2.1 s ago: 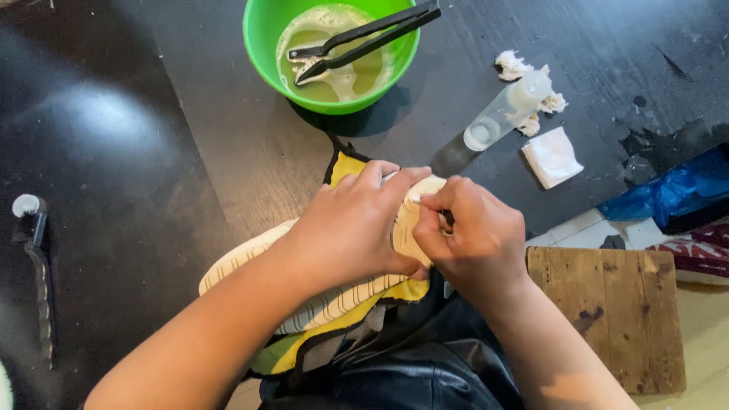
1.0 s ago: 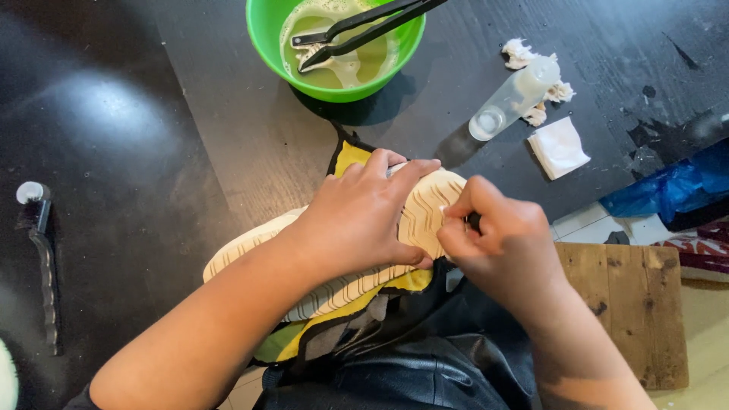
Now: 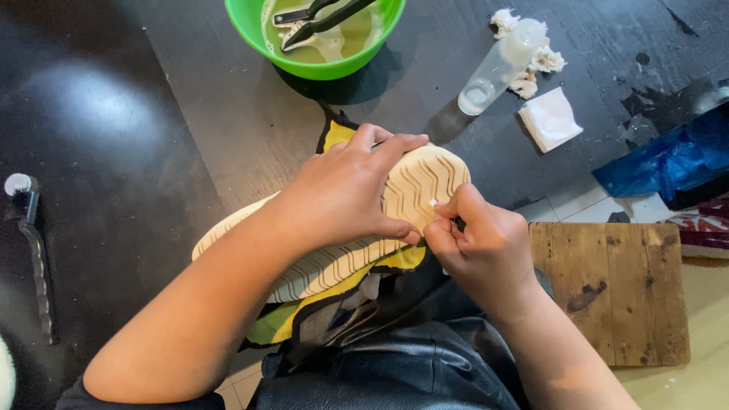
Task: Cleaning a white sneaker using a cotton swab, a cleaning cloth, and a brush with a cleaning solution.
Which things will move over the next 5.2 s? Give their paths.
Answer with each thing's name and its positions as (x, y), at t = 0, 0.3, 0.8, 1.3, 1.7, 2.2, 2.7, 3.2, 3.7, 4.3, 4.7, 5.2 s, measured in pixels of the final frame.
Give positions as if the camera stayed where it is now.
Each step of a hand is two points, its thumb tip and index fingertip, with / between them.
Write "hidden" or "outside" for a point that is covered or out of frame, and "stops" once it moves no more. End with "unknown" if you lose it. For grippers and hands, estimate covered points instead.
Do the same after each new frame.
black-handled pick tool: (458, 223) (464, 232) (460, 242) (480, 233) (464, 240) (466, 239) (438, 262) (461, 198) (456, 189) (447, 183) (466, 205) (454, 205)
small white cotton wad: (434, 204) (441, 211) (437, 229) (444, 235) (441, 218) (433, 235) (413, 250) (427, 194) (433, 171) (428, 160) (443, 187) (437, 182)
right hand: (452, 216)/(454, 225) (460, 223)/(462, 233) (450, 232)/(451, 240) (459, 224)/(464, 228) (448, 231)/(453, 236) (453, 224)/(456, 229) (421, 253)/(423, 261) (444, 186)/(448, 190) (457, 185)/(454, 194) (449, 175)/(445, 179) (459, 199)/(460, 204) (452, 188)/(455, 205)

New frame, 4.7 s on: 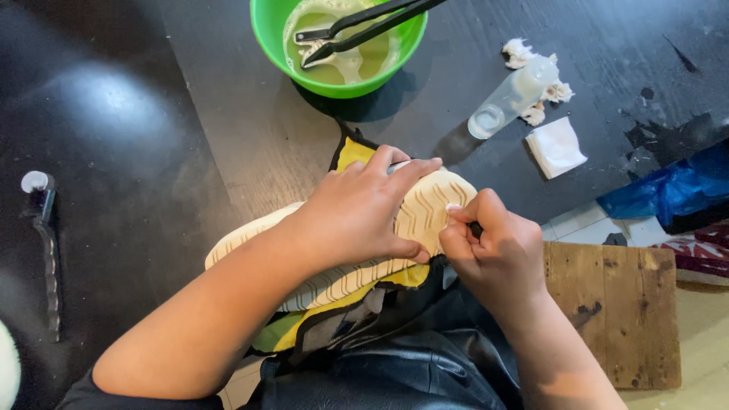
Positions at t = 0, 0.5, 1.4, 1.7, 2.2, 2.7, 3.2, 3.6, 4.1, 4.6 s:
white sneaker with tan sole: (342, 241) (343, 241) (354, 247) (358, 248) (346, 244) (344, 239) (346, 238) (350, 240) (354, 241) (357, 241)
black-handled pick tool: (474, 228) (463, 227) (485, 258) (452, 275) (491, 212) (484, 219) (476, 215) (481, 242) (485, 238) (487, 247)
small white cotton wad: (452, 208) (447, 204) (451, 253) (431, 275) (453, 212) (461, 201) (458, 194) (464, 223) (459, 228) (460, 233)
right hand: (467, 221)/(468, 227) (461, 212)/(463, 228) (468, 244)/(472, 250) (438, 265)/(447, 278) (478, 197)/(477, 203) (473, 208)/(481, 223) (475, 207)/(476, 215) (473, 234)/(484, 248) (470, 231)/(473, 233) (469, 236)/(476, 241)

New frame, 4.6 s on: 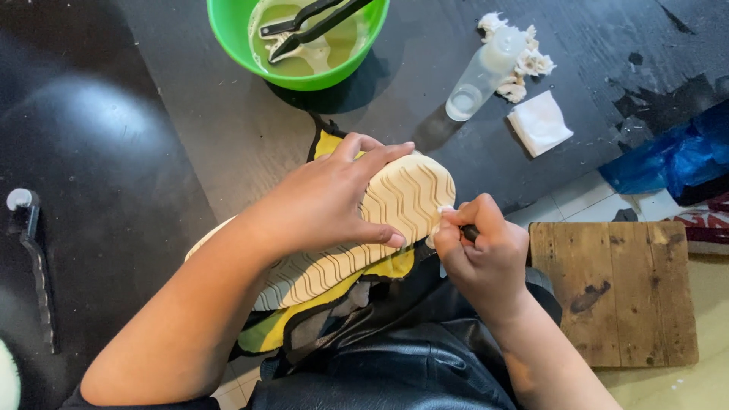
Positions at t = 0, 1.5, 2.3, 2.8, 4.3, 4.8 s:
white sneaker with tan sole: (326, 235) (312, 243) stops
black-handled pick tool: (468, 231) hidden (542, 294) (533, 282) (534, 348) (540, 346)
small white cotton wad: (441, 219) (518, 319) (481, 301) (482, 265) (467, 313) (482, 321)
left hand: (402, 247)/(407, 145) (480, 279)/(478, 235) (476, 310)/(472, 292) (488, 318)/(473, 273) (460, 314)/(478, 324) (484, 321)/(483, 296)
right hand: (450, 221)/(457, 227) (526, 288)/(516, 275) (488, 310)/(496, 290) (510, 273)/(509, 270) (512, 334)/(519, 293) (511, 331)/(519, 287)

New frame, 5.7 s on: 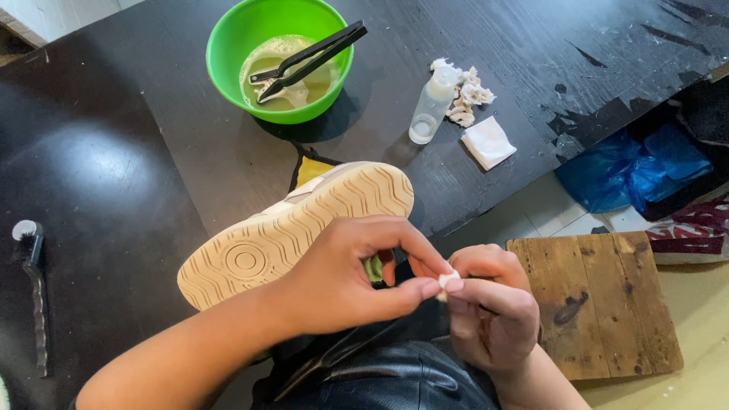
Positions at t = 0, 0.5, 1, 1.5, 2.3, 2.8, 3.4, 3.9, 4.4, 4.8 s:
black-handled pick tool: (464, 258) (443, 211) (416, 183) (428, 217) (419, 228) (422, 227) (435, 218) (427, 193) (422, 204) (432, 228)
small white cotton wad: (449, 284) (414, 203) (401, 177) (412, 214) (403, 210) (405, 213) (408, 203) (398, 185) (405, 191) (415, 216)
left hand: (438, 285)/(447, 276) (387, 192)/(372, 161) (392, 238)/(377, 159) (391, 232)/(378, 169) (389, 229)/(379, 168) (387, 229)/(378, 165) (390, 225)/(378, 164) (389, 228)/(378, 165) stops
right hand: (459, 295)/(460, 282) (427, 213)/(428, 199) (409, 184)/(406, 174) (416, 221)/(422, 220) (406, 219)/(413, 224) (414, 217)/(417, 223) (421, 210)/(423, 208) (414, 188)/(412, 187) (415, 203)/(417, 203) (421, 224)/(427, 230)

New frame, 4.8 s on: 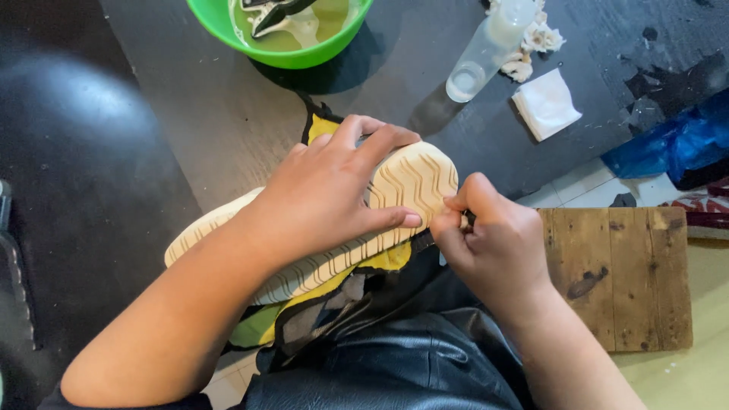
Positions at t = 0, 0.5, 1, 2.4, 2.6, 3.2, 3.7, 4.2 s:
black-handled pick tool: (468, 219) (448, 180) (460, 211) (634, 227) (497, 196) (498, 183) (475, 201) (481, 189)
small white cotton wad: (448, 202) (431, 169) (441, 195) (573, 191) (461, 182) (460, 167) (449, 183) (450, 180)
left hand: (420, 223)/(410, 141) (415, 214)/(405, 133) (420, 217)/(407, 138) (412, 209)/(401, 134) (415, 210)/(404, 132) stops
right hand: (455, 212)/(462, 219) (449, 176)/(447, 185) (443, 202)/(456, 212) (600, 192)/(604, 197) (476, 184)/(482, 193) (480, 171)/(479, 180) (456, 192)/(461, 196) (464, 185)/(467, 190)

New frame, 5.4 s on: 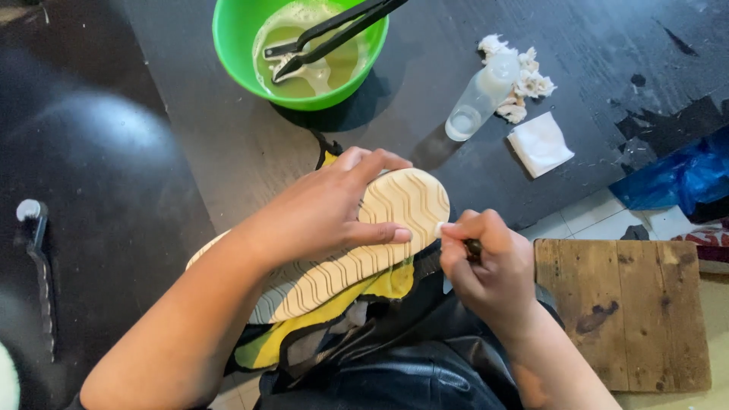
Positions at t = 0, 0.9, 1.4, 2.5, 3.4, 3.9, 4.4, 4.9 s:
white sneaker with tan sole: (323, 251) (321, 246) (324, 244) (325, 244) (326, 243) (329, 245) (319, 257) (296, 270)
black-handled pick tool: (472, 247) (437, 284) (468, 243) (487, 217) (486, 218) (495, 179) (479, 180) (458, 171)
small white cotton wad: (441, 229) (410, 267) (439, 230) (449, 208) (453, 208) (461, 172) (448, 167) (438, 160)
left hand: (411, 239)/(405, 171) (406, 238)/(400, 168) (407, 239)/(403, 168) (409, 235)/(404, 168) (414, 242)/(408, 172) (417, 224)/(413, 165) (349, 157)/(369, 126) (263, 201)/(273, 201)
right hand: (448, 236)/(456, 242) (417, 273)/(422, 274) (446, 229)/(452, 237) (463, 208)/(467, 211) (465, 212)/(464, 218) (478, 169)/(480, 171) (460, 166)/(456, 164) (443, 182)/(441, 150)

